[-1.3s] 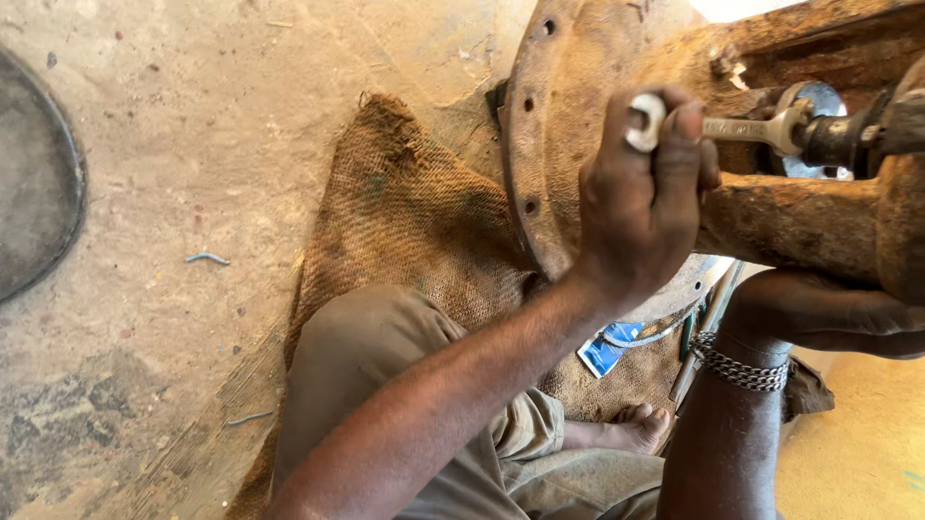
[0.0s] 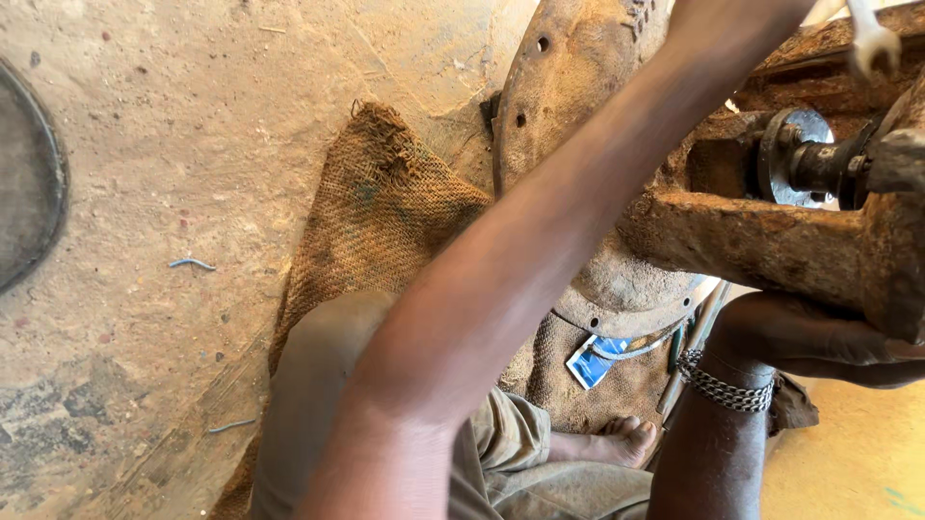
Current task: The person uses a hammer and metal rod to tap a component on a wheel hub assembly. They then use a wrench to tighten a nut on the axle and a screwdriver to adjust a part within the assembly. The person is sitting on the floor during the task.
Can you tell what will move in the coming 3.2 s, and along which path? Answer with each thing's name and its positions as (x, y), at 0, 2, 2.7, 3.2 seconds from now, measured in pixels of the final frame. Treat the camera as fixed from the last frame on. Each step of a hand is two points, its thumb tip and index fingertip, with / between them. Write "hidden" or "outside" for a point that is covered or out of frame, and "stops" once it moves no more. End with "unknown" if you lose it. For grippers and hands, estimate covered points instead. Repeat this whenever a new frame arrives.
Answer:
silver open-ended wrench: (864, 23) (845, 42) (733, 89) (824, 44)
left hand: outside/(791, 6) outside/(792, 10) (725, 75)/(751, 84) outside/(754, 28)
right hand: (881, 353)/outside (881, 342)/outside (876, 343)/outside (871, 338)/(919, 303)

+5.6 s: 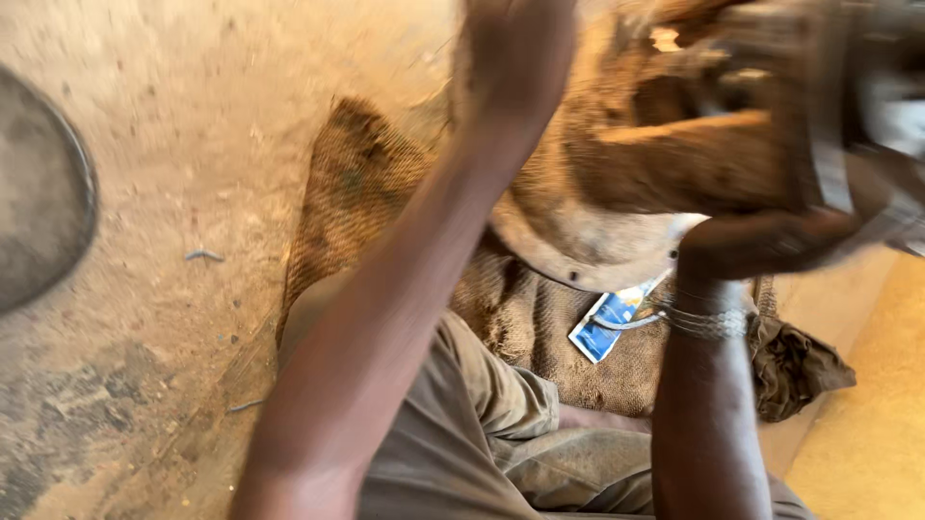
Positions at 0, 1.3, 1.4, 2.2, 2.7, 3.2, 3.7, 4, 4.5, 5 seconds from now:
silver open-ended wrench: hidden (703, 58) (700, 43) (724, 136) (704, 114) (660, 85) (620, 51) (682, 165) (681, 129) (722, 189)
left hand: outside (674, 180)/(779, 189) (682, 183)/(781, 183) (694, 184)/(803, 182) (668, 167)/(814, 166) (644, 152)/(806, 155) (647, 159)/(793, 156) (635, 159)/(780, 151) (644, 162)/(789, 155) (648, 158)/(795, 158)
right hand: (812, 176)/(839, 149) (710, 50)/(683, 49) (711, 39)/(671, 46) (757, 140)/(698, 119) (734, 124)/(675, 104) (689, 82)/(651, 63) (654, 47)/(604, 45) (706, 172)/(676, 146) (708, 123)/(672, 114) (754, 205)/(695, 162)

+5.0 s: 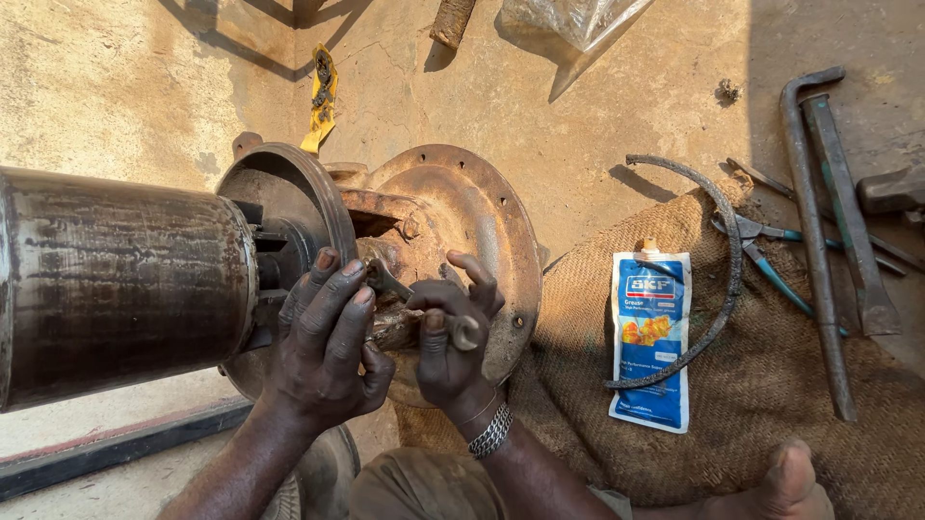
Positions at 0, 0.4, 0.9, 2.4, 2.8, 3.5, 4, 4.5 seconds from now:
silver open-ended wrench: (416, 300) (413, 255) (407, 225) (442, 221) (412, 299) (431, 232) (427, 283) (416, 311)
right hand: (436, 292)/(415, 285) (411, 242)/(401, 260) (419, 194)/(406, 228) (457, 204)/(434, 227) (444, 291)/(425, 287) (444, 210)/(425, 236) (444, 276)/(424, 278) (439, 317)/(421, 310)

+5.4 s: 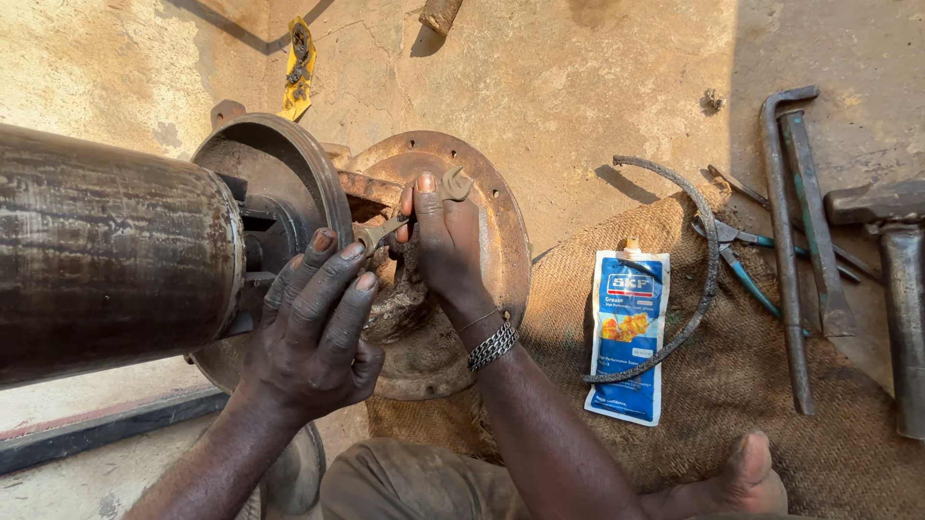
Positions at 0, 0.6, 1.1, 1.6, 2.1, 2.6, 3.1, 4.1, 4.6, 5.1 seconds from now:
silver open-ended wrench: (409, 214) (409, 228) (399, 212) (407, 214) (423, 255) (398, 216) (388, 215) (418, 243) (485, 356) (245, 369)
left hand: (352, 325)/(367, 277) (352, 324)/(367, 278) (350, 324)/(366, 278) (349, 326)/(365, 277) (347, 326)/(362, 279) (346, 325)/(361, 276) (348, 320)/(362, 272) (352, 323)/(369, 276) (474, 418)/(420, 343) (236, 361)/(232, 343)
right hand: (426, 190)/(407, 214) (429, 208)/(407, 217) (420, 179)/(403, 212) (432, 186)/(412, 215) (458, 232)/(424, 241) (416, 186)/(396, 214) (410, 170)/(392, 202) (462, 233)/(439, 242) (466, 360)/(474, 345) (236, 422)/(297, 364)

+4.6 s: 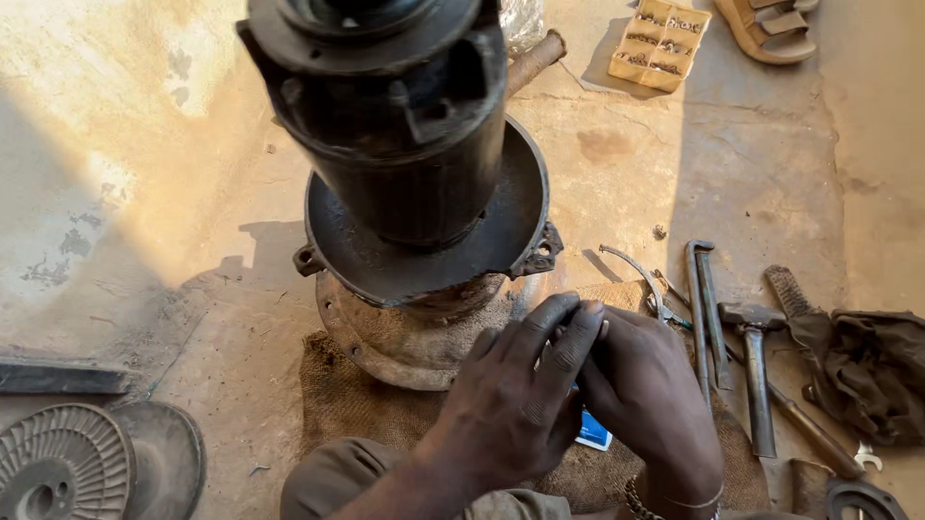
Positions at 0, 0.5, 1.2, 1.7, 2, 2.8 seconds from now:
silver open-ended wrench: (598, 329) (282, 314) (419, 243) (452, 169) (405, 260) hidden
left hand: (569, 380)/(586, 299) (275, 303)/(271, 285) (414, 233)/(407, 228) (414, 182)/(429, 181) (396, 255)/(403, 251) unknown
right hand: (562, 338)/(564, 330) (433, 320)/(473, 293) (722, 278)/(755, 269) (733, 259)/(729, 227) (736, 269)/(744, 218) (699, 256)/(679, 259)

